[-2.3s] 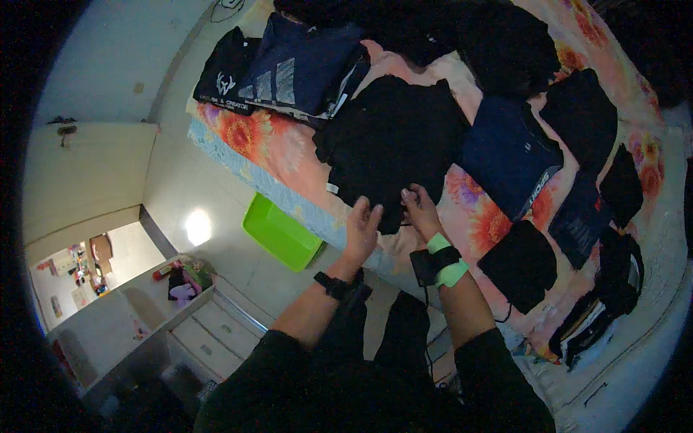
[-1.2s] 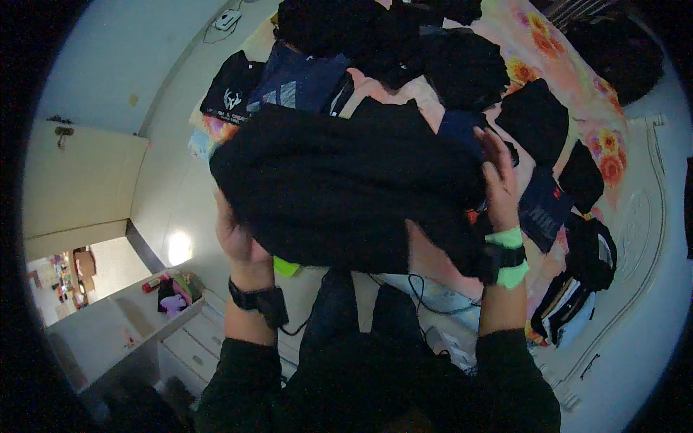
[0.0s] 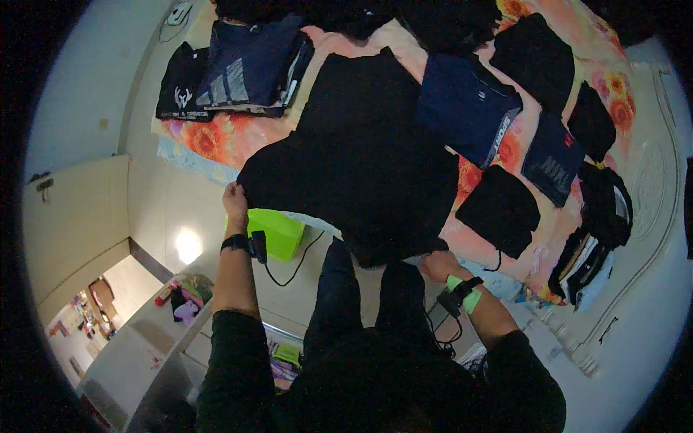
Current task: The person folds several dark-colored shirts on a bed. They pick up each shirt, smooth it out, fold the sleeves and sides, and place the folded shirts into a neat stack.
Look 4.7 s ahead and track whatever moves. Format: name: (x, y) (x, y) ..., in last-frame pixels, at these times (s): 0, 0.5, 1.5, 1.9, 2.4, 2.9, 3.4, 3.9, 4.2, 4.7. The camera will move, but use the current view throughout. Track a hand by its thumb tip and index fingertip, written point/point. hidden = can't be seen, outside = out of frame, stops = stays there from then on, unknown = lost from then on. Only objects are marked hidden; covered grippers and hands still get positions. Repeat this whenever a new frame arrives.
black drawstring shorts: (363, 189) (374, 183) (393, 342) (390, 364) (388, 396) (379, 415) (352, 410) (369, 427) outside outside
left hand: (241, 184)/(238, 181) (359, 159)/(363, 142) (345, 377)/(330, 367) (321, 392)/(325, 389) (306, 415)/(312, 420) outside (313, 425)/(299, 407) (340, 411)/(315, 417) (335, 419)/(307, 425) (367, 416)/(354, 415)
right hand: (425, 260)/(426, 254) (428, 178)/(440, 158) (457, 368)/(445, 364) (472, 383)/(460, 382) (475, 405)/(483, 401) (402, 412)/(399, 384) (397, 413)/(380, 411) outside outside outside

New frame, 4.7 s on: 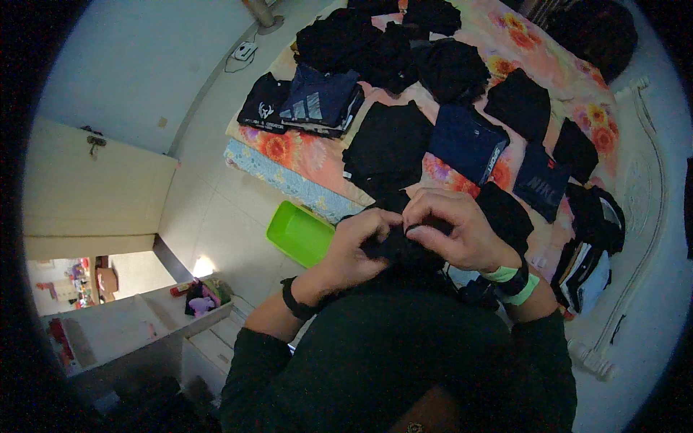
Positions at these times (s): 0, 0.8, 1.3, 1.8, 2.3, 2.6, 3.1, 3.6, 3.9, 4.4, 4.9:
left hand: (396, 254)/(390, 236) (390, 261)/(384, 242) (390, 255)/(386, 236) (391, 260)/(393, 242) (400, 253)/(411, 242) (407, 236)/(408, 234) (399, 223)/(409, 234) (407, 227)/(398, 237) (403, 234)/(396, 238) (384, 208)/(382, 217) (382, 205)/(379, 215)
right hand: (410, 234)/(410, 225) (411, 211)/(414, 204) (426, 204)/(420, 192) (413, 227)/(413, 221) (406, 212)/(407, 211) (408, 199)/(409, 198) (417, 185)/(412, 188) (434, 195)/(438, 210) (480, 132)/(480, 138) (404, 231)/(412, 217) (400, 221)/(410, 221)

